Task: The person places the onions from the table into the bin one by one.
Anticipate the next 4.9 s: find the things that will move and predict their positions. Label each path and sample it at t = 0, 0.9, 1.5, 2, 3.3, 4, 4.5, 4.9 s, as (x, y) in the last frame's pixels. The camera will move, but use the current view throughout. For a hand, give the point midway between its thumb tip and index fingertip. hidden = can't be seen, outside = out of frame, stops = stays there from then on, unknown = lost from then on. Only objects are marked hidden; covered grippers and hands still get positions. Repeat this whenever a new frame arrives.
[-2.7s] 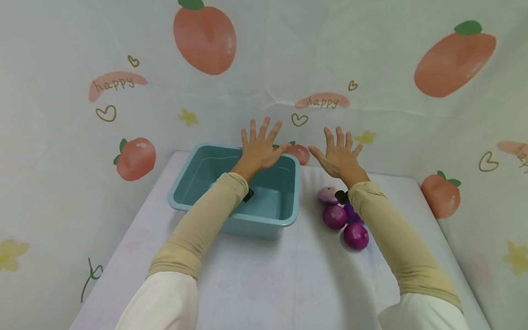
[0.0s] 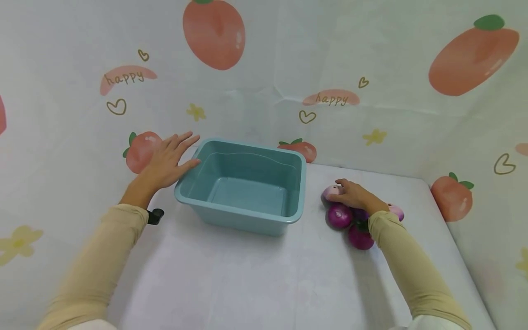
pale pink and purple onion: (332, 195) (333, 188) (328, 162) (303, 147) (220, 168) (222, 179) (220, 180) (219, 183)
right hand: (331, 189) (332, 185) (325, 159) (300, 146) (214, 166) (219, 179) stops

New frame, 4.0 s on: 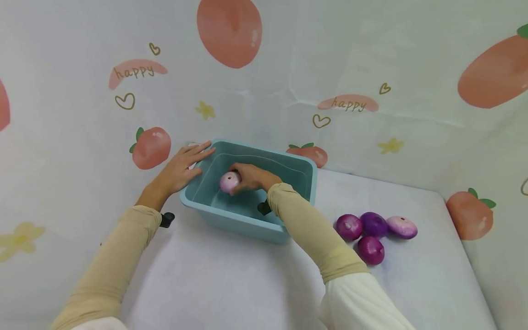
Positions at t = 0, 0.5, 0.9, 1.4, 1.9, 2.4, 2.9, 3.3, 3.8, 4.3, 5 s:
pale pink and purple onion: (230, 182) (228, 183) (226, 186) (228, 193) stops
magenta onion: (348, 227) (348, 227) (348, 227) (348, 227) (348, 227) (348, 227) (348, 227) (348, 227) (348, 227) (342, 229) (345, 199)
right hand: (226, 181) (225, 183) (223, 183) (224, 183) (226, 164) (269, 159) (336, 179) (348, 207) (343, 219) (335, 226) (342, 195)

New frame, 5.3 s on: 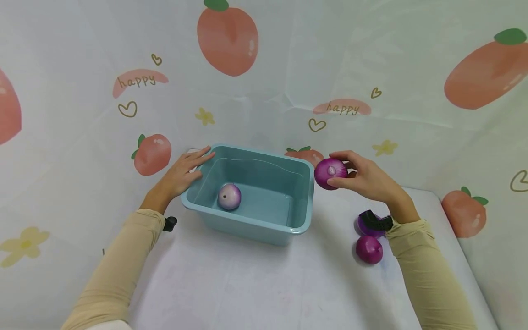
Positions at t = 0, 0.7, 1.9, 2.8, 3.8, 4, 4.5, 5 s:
magenta onion: (331, 173) (265, 155) (223, 195) (218, 208) stops
right hand: (328, 170) (259, 152) (215, 191) (214, 199) (236, 176) (251, 169) (312, 159) (366, 184)

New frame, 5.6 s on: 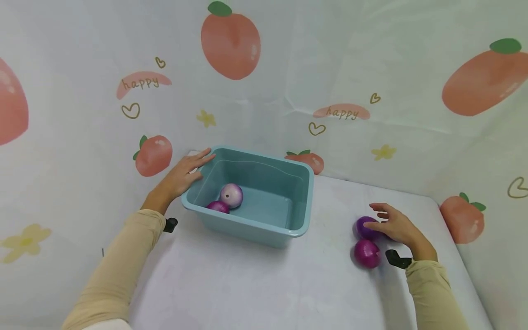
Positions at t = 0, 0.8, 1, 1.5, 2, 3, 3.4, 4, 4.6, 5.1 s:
dark purple onion: (368, 228) (366, 227) (366, 226) (361, 209) (336, 180) (250, 164) (239, 174) (251, 189) (252, 190) (252, 197)
right hand: (367, 215) (359, 225) (358, 224) (354, 204) (329, 177) (243, 161) (232, 172) (243, 189) stops

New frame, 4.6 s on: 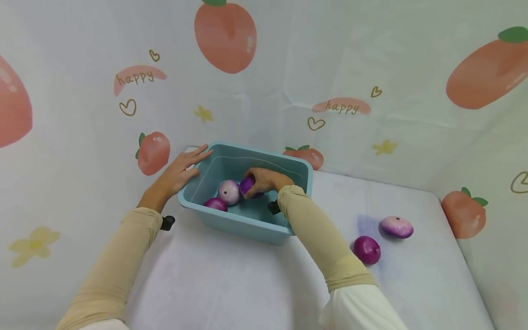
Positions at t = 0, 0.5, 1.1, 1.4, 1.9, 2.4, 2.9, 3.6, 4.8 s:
flat pale pink and purple onion: (396, 227) (396, 227) (396, 227) (396, 227) (396, 227) (396, 227) (396, 227) (395, 227) (332, 159)
right hand: (242, 187) (240, 186) (236, 171) (252, 166) (322, 168) (390, 192) (402, 210) (393, 220) (324, 149)

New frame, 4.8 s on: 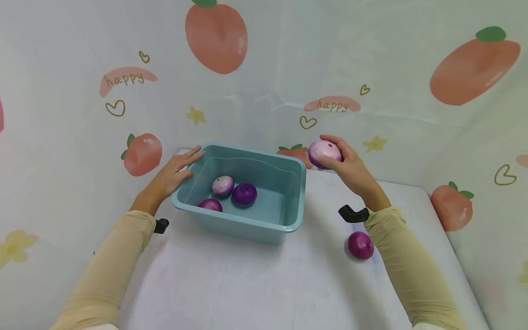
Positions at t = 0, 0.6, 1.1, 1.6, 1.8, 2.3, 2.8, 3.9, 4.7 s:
flat pale pink and purple onion: (325, 154) (252, 156) (226, 175) (230, 198) (230, 200) (272, 221) stops
right hand: (317, 147) (243, 153) (216, 173) (221, 197) (222, 201) (223, 202) (225, 200) (302, 176) (353, 222)

